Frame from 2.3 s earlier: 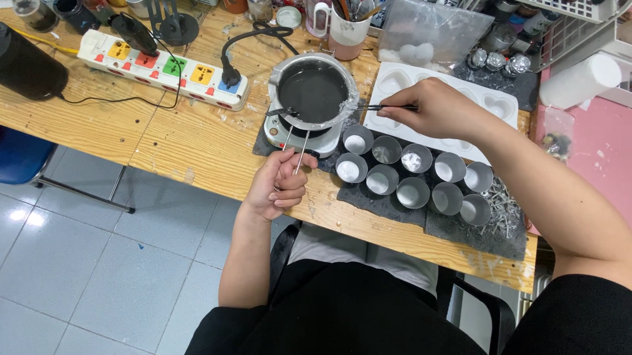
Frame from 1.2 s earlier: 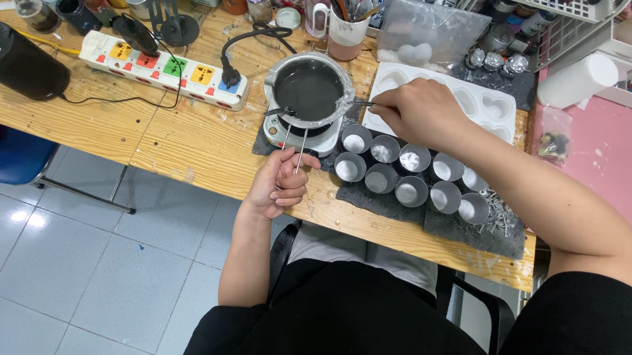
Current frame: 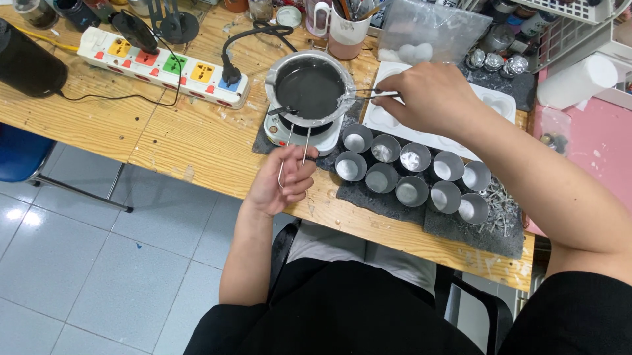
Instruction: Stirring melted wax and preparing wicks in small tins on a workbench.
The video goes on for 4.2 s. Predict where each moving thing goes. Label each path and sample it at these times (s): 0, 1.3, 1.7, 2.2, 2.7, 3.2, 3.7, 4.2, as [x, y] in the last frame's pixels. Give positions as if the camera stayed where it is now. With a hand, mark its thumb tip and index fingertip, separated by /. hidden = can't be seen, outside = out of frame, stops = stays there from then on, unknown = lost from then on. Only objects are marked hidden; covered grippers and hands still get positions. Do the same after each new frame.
black tweezers: [377, 94] [374, 97] [361, 104] [379, 97] [375, 100] [381, 103] [378, 102] [373, 105]
left hand: [292, 143]/[312, 157] [325, 156]/[336, 170] [328, 157]/[338, 170] [328, 156]/[338, 170] [327, 155]/[336, 170] stops
right hand: [379, 104]/[383, 93] [376, 105]/[387, 100] [367, 111]/[371, 108] [381, 108]/[390, 99] [384, 107]/[387, 102] [382, 108]/[384, 114] [379, 110]/[378, 118] [381, 107]/[376, 124]

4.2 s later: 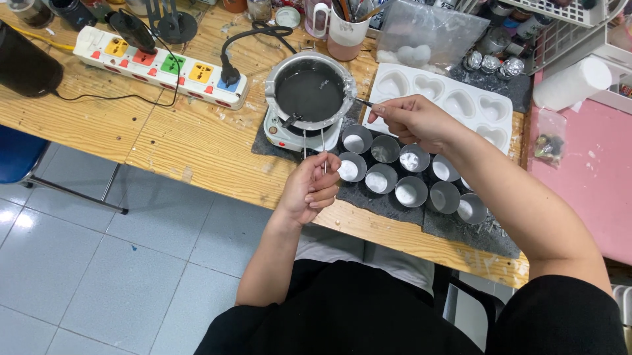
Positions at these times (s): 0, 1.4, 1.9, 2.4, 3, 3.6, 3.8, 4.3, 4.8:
black tweezers: [370, 105] [377, 106] [372, 105] [371, 107] [368, 107] [353, 121] [368, 116] [363, 90] [357, 78]
right hand: [378, 107]/[373, 123] [378, 113]/[377, 113] [375, 112]/[371, 118] [372, 113]/[367, 119] [369, 114]/[363, 121] [356, 129]/[352, 133] [363, 127]/[366, 127] [366, 97]/[368, 87] [354, 91]/[361, 81]

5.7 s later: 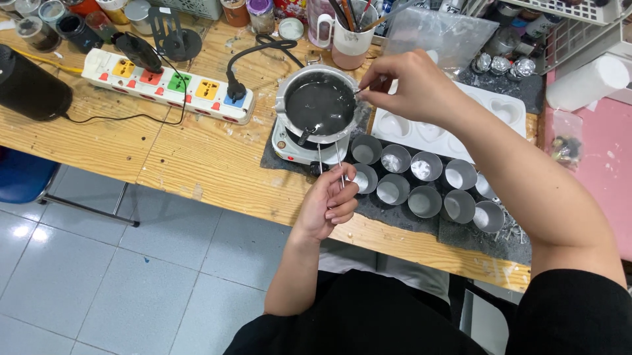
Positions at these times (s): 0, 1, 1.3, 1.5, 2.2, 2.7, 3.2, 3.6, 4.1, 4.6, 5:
black tweezers: [363, 88] [381, 104] [396, 100] [394, 94] [387, 116] [404, 94] [396, 116] [386, 119] [390, 116] [395, 114] [384, 115]
left hand: [338, 167]/[349, 178] [333, 169]/[346, 185] [316, 165]/[337, 177] [312, 167]/[333, 179] [316, 174]/[338, 184] [318, 171]/[339, 183] stops
right hand: [365, 93]/[367, 83] [403, 114]/[394, 104] [400, 107]/[403, 101] [399, 105]/[398, 93] [392, 120]/[393, 117] [407, 104]/[411, 97] [399, 124]/[400, 116] [389, 126]/[392, 122] [394, 121]/[389, 122] [397, 123]/[403, 116] [391, 121]/[395, 118]

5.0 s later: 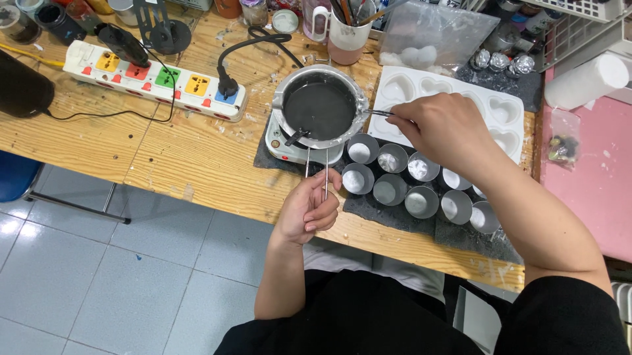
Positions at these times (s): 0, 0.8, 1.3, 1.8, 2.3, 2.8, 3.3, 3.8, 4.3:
black tweezers: [385, 114] [358, 100] [375, 97] [385, 102] [392, 116] [386, 121] [377, 123] [380, 124] [390, 135]
right hand: [392, 121]/[396, 118] [359, 113]/[364, 103] [382, 102]/[381, 92] [396, 109]/[395, 98] [399, 129]/[404, 118] [392, 130]/[394, 123] [383, 131]/[383, 129] [386, 131]/[389, 126] [395, 143]/[397, 131]

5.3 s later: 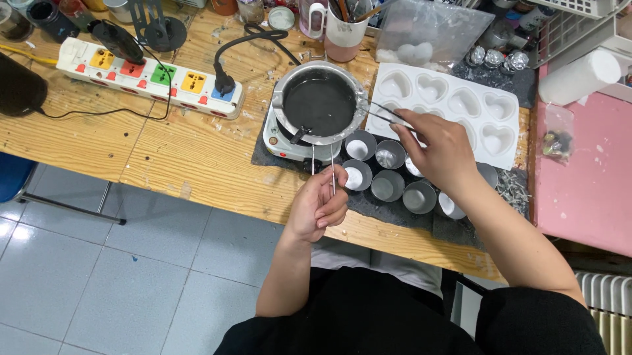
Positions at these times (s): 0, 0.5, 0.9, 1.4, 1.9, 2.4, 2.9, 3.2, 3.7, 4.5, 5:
black tweezers: [395, 118] [392, 127] [390, 125] [379, 119] [379, 116] [370, 116] [365, 99] [371, 98] [366, 98] [397, 95] [387, 116]
left hand: [326, 169]/[340, 185] [335, 170]/[350, 183] [342, 168]/[358, 181] [341, 168]/[356, 181] [340, 167]/[356, 181] [341, 169]/[356, 182] [340, 168]/[355, 182] [340, 169]/[355, 182] [341, 170]/[355, 183] [340, 171]/[353, 185] [328, 168]/[342, 185]
right hand: [394, 131]/[395, 114] [388, 138]/[395, 117] [387, 136]/[392, 119] [387, 134]/[387, 121] [394, 134]/[386, 117] [378, 122]/[381, 111] [361, 115]/[367, 104] [365, 108]/[373, 97] [367, 103]/[375, 91] [404, 103]/[408, 92] [408, 132]/[402, 116]

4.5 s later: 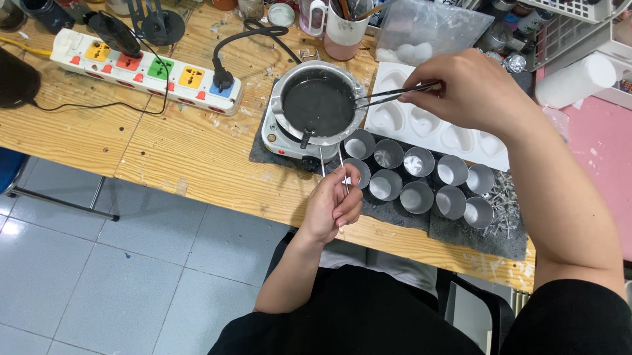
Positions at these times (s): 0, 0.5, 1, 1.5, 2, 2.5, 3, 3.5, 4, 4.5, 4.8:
black tweezers: [397, 94] [387, 115] [383, 117] [386, 119] [385, 119] [387, 120] [383, 113] [379, 110] [388, 112] stops
left hand: [339, 169]/[352, 184] [327, 167]/[341, 183] [306, 161]/[324, 175] [308, 162]/[325, 174] [314, 162]/[332, 175] [315, 162]/[333, 176] [312, 163]/[327, 175] stops
right hand: [404, 101]/[408, 90] [408, 131]/[402, 115] [393, 129]/[391, 114] [392, 131]/[391, 119] [390, 133]/[391, 120] [390, 131]/[390, 118] [390, 123]/[387, 118] [390, 119]/[380, 129] [390, 122]/[382, 121] [392, 119]/[393, 113] [393, 116]/[395, 113]

